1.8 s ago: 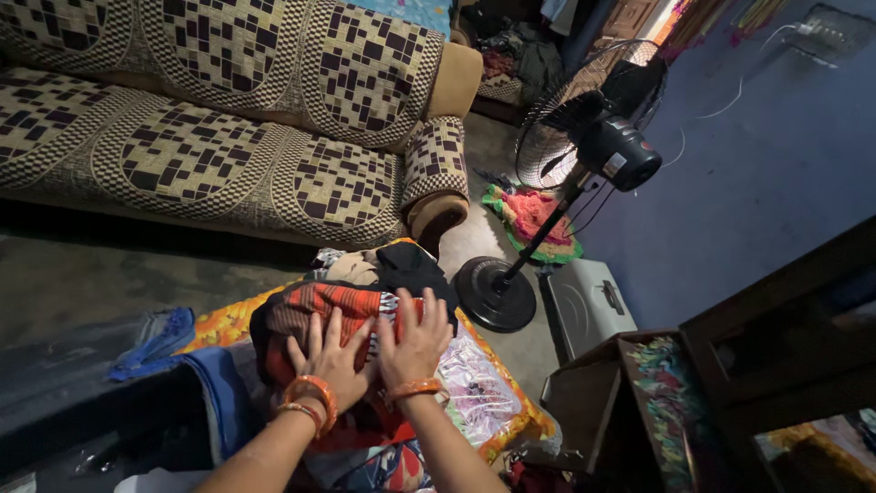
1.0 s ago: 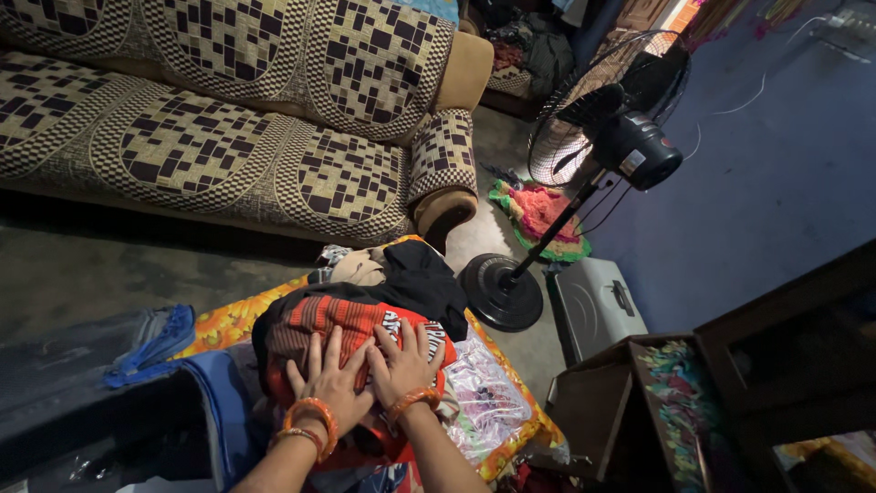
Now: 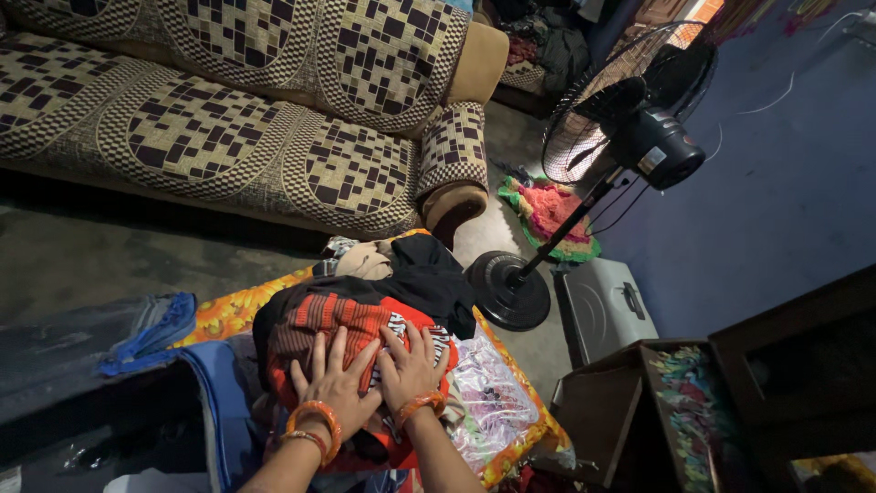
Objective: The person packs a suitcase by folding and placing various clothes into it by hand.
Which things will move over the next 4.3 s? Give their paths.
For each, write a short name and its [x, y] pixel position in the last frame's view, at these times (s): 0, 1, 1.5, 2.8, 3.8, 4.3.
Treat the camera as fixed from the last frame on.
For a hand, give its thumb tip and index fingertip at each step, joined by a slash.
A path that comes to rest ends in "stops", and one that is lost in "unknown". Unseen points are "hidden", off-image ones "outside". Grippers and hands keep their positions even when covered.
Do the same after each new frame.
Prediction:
left hand: [381, 392]/[374, 343] [383, 389]/[375, 338] [382, 389]/[373, 341] [356, 390]/[351, 332] [317, 403]/[309, 339] [248, 420]/[233, 350]
right hand: [381, 355]/[385, 329] [383, 352]/[388, 327] [382, 353]/[387, 327] [364, 353]/[377, 324] [323, 360]/[338, 325] [255, 375]/[269, 336]

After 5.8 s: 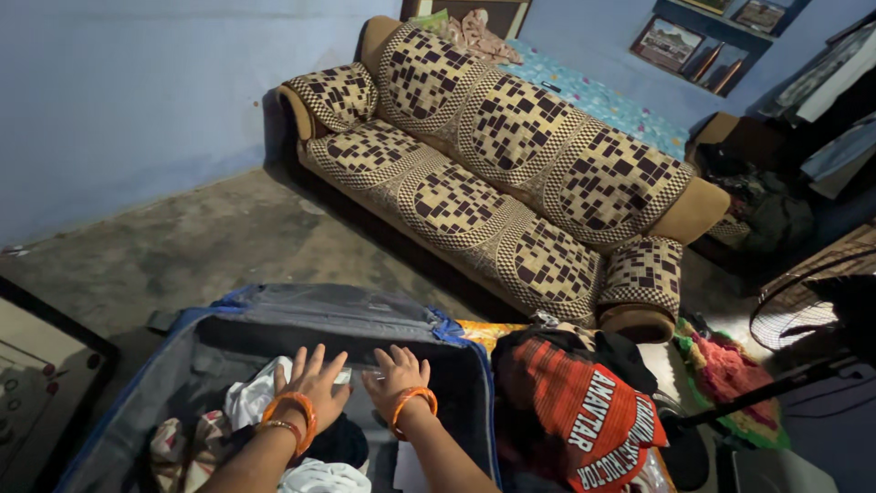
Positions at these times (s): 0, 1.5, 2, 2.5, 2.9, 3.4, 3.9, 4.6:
left hand: [348, 391]/[343, 354] [266, 451]/[259, 417] [252, 477]/[246, 437] outside/[242, 481] outside outside outside [260, 491]/[253, 487]
right hand: [364, 376]/[379, 349] [294, 442]/[310, 412] [267, 474]/[284, 447] outside/[267, 480] outside outside outside outside

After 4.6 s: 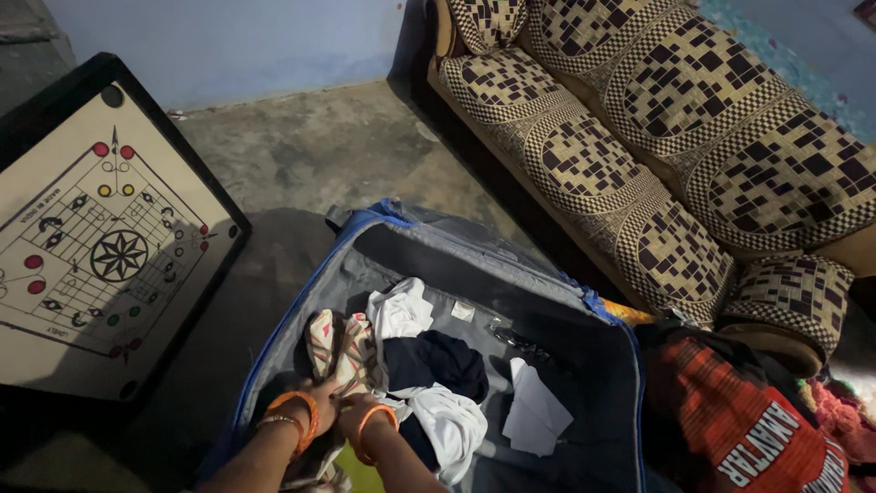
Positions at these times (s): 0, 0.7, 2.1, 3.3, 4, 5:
beige cloth with brown and red geometric pattern: [320, 455] [346, 436] [483, 387] [512, 365] [557, 371] [553, 389]
left hand: [339, 394]/[332, 387] [362, 353]/[357, 357] [417, 283]/[419, 282] [446, 237]/[434, 229] [472, 352]/[476, 315] [479, 335]/[471, 286]
right hand: [373, 450]/[356, 434] [357, 359]/[359, 349] [542, 299]/[471, 308] [513, 305]/[508, 295] [547, 284]/[544, 281] [557, 288]/[554, 284]

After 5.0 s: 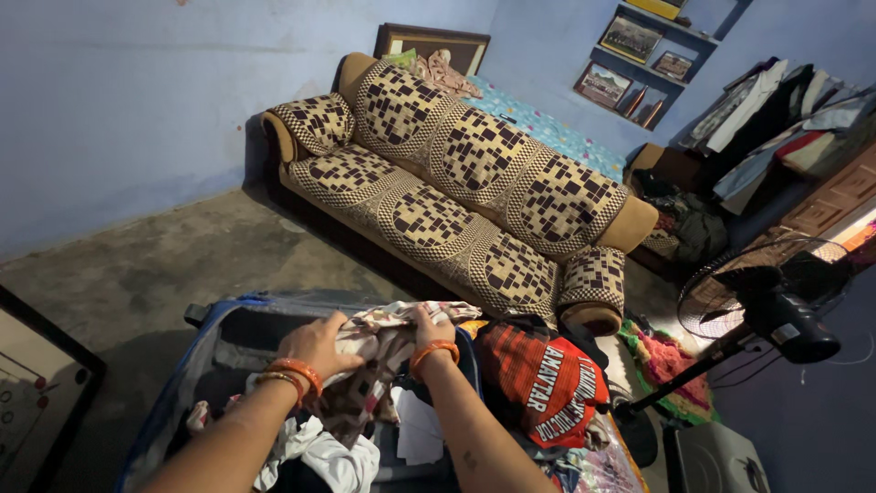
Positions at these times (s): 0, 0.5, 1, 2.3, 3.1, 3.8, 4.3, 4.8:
left hand: [359, 358]/[344, 323] [332, 313]/[328, 311] [374, 342]/[374, 327] [341, 322]/[343, 322] [362, 316]/[352, 318] [357, 314]/[350, 326] [351, 326]/[343, 331] [381, 327]/[361, 316]
right hand: [420, 306]/[419, 304] [413, 311]/[412, 312] [376, 311]/[382, 314] [390, 308]/[391, 306] [374, 326]/[389, 309] [379, 337]/[404, 308] [389, 331]/[408, 304] [393, 319]/[398, 308]

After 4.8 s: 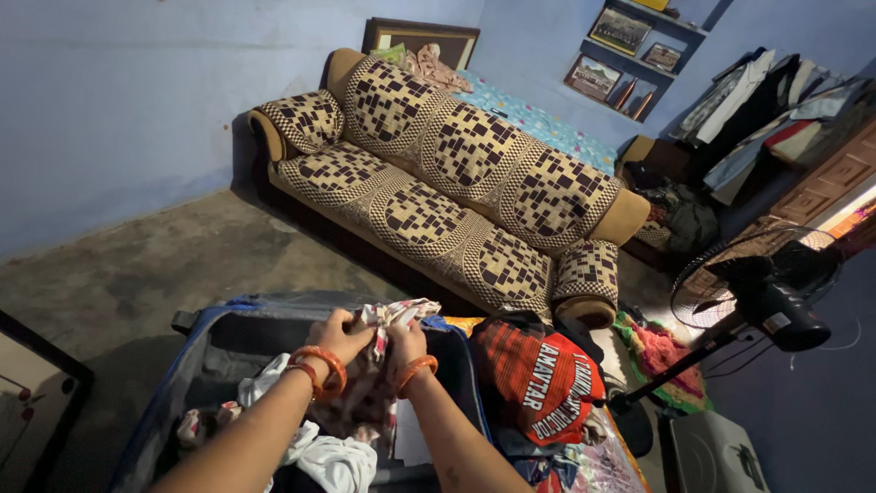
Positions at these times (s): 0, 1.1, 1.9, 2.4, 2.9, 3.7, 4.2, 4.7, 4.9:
beige cloth with brown and red geometric pattern: [372, 359] [378, 371] [378, 331] [410, 329] [457, 318] [547, 308] [562, 324] [544, 361] [539, 359]
left hand: [373, 330]/[352, 319] [365, 384]/[365, 297] [357, 339]/[362, 289] [379, 346]/[397, 302] [430, 345]/[454, 303] [507, 326]/[541, 293] [534, 331]/[565, 315] [549, 385]/[576, 352] [556, 369]/[557, 349]
right hand: [385, 322]/[390, 310] [391, 332]/[386, 326] [425, 317]/[422, 333] [438, 298]/[404, 316] [457, 315]/[445, 311] [552, 317]/[536, 304] [577, 339]/[570, 328] [575, 367]/[610, 367] [563, 362]/[566, 359]

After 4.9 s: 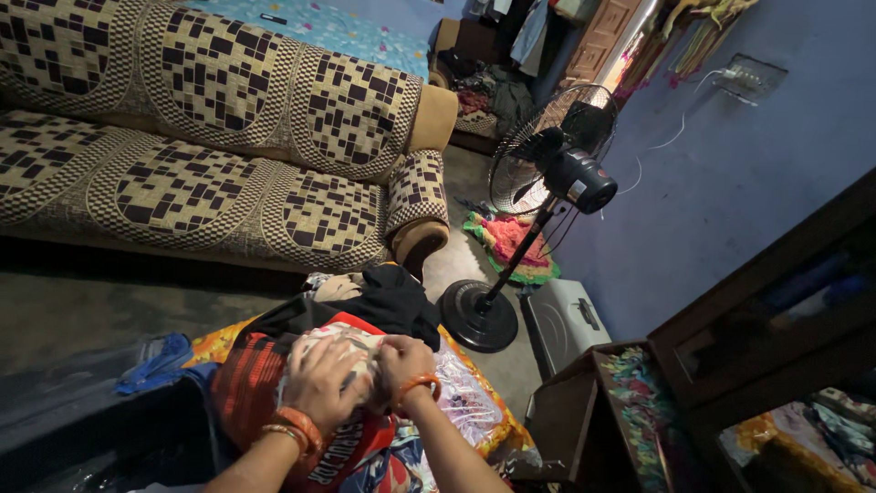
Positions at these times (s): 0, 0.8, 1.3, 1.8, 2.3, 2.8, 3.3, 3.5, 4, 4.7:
left hand: [363, 376]/[360, 348] [341, 386]/[337, 354] [342, 386]/[336, 356] [339, 389]/[335, 358] [339, 391]/[335, 358] [340, 390]/[336, 360] [340, 391]/[335, 360] [339, 390]/[336, 359] [339, 387]/[333, 359] [336, 381]/[328, 350]
right hand: [387, 346]/[392, 338] [347, 392]/[358, 360] stops

